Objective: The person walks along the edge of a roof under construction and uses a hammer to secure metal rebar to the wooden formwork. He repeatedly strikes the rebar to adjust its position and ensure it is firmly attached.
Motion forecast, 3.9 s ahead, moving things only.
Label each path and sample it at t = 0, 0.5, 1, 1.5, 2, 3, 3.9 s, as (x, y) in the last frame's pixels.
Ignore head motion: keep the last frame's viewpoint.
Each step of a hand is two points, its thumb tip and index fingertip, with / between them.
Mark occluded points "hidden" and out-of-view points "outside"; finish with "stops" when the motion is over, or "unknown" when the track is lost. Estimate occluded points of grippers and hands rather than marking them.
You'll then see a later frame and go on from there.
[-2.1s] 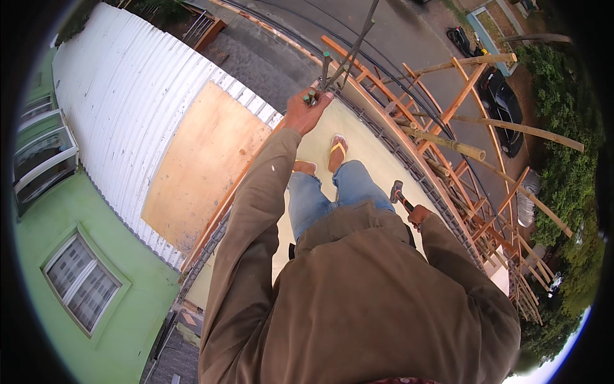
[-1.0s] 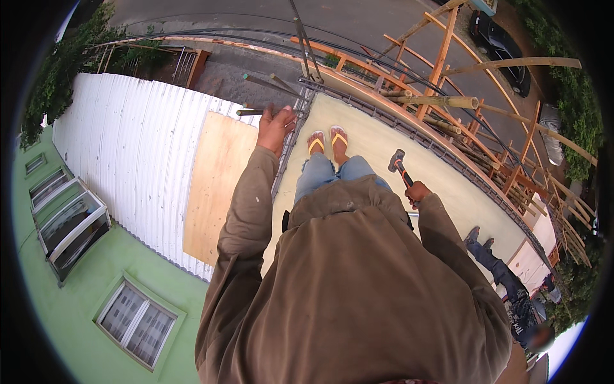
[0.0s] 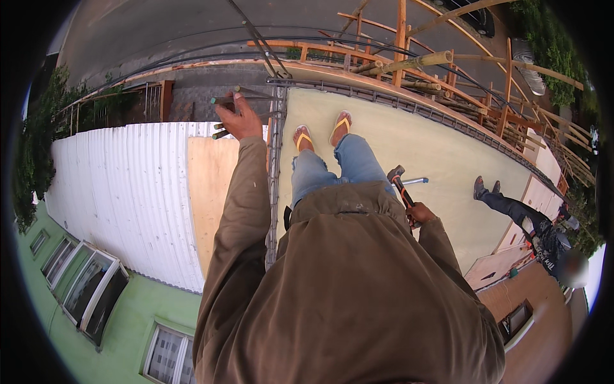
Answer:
small sledgehammer with orange-black handle: (403, 190) (425, 185) (452, 137) (439, 143) (430, 144) (428, 138) (404, 122)
bunch of three steel rebar rods: (240, 108) (245, 117) (273, 103) (266, 104) (274, 90) stops
single steel rebar rod: (261, 40) (261, 40) (256, 36) (250, 33) (245, 29) (315, 11) (315, 11)
single steel rebar rod: (260, 48) (260, 48) (260, 48) (260, 48) (260, 48) (316, 48) (301, 33)
left hand: (237, 95)/(229, 94) (222, 108)/(221, 109) (275, 93)/(267, 102) (268, 81)/(259, 89) outside/(219, 6) (357, 15)/(350, 26) outside/(321, 15)
right hand: (405, 213)/(408, 214) (429, 198)/(431, 202) (456, 157)/(457, 157) (445, 160)/(448, 160) (434, 164)/(437, 164) (434, 155)/(436, 157) (411, 140)/(413, 142)

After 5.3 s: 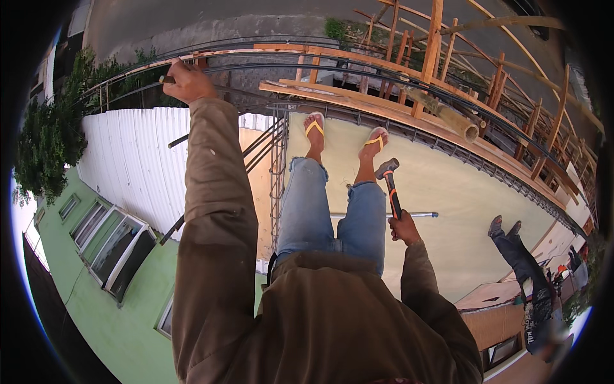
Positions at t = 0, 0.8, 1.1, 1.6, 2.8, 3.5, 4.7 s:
small sledgehammer with orange-black handle: (392, 190) (435, 221) (425, 219) (422, 227) (390, 243) hidden (361, 265)
single steel rebar rod: (219, 88) hidden hidden (211, 128) (211, 128) hidden hidden
single steel rebar rod: (180, 140) (200, 105) (230, 112) (247, 117) (264, 106) (233, 114) hidden
left hand: (178, 61)/(193, 68) (160, 84)/(170, 83) (193, 87)/(204, 87) (271, 184)/(264, 175) (259, 126)/(252, 107) (219, 100)/(229, 108) (274, 139)/(274, 136)
right hand: (391, 219)/(396, 219) (430, 244)/(432, 244) (423, 242)/(426, 243) (424, 250)/(428, 251) (384, 267)/(389, 268) (384, 265)/(391, 269) (346, 276)/(344, 277)

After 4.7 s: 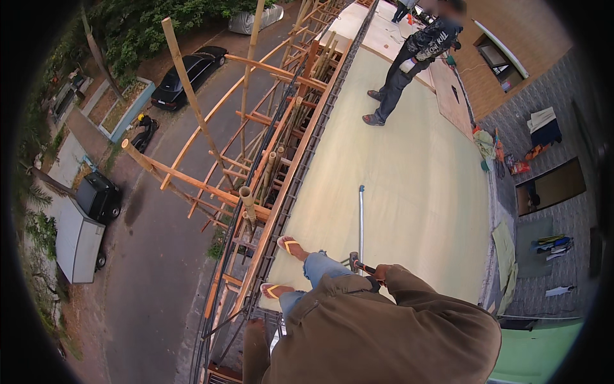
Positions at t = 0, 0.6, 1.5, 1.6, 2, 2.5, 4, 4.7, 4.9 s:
small sledgehammer with orange-black handle: (366, 268) (376, 264) (389, 260) (382, 279) (380, 289) (363, 277) (389, 247) (376, 252) (376, 252)
left hand: (261, 321)/(261, 321) (264, 284)/(262, 286) (307, 221)/(299, 220) (312, 221)/(304, 220) (321, 178)/(316, 180) (328, 158)/(323, 158) (360, 181)/(355, 179) (341, 184)/(335, 184) (331, 174)/(324, 171)
right hand: (376, 281)/(378, 282) (386, 290)/(385, 290) (386, 269)/(387, 270) (381, 286)/(381, 286) (374, 300)/(375, 304) (356, 287)/(352, 293) (387, 253)/(387, 254) (351, 270)/(353, 275) (339, 270)/(335, 280)

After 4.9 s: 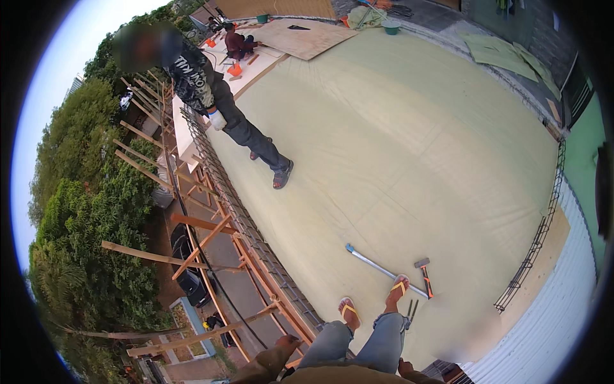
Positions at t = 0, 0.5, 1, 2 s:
left hand: (299, 341)/(295, 339) (307, 318)/(309, 312) unknown
right hand: (400, 360)/(407, 362) (420, 303)/(427, 308) (403, 217)/(408, 215) (363, 289)/(369, 281)

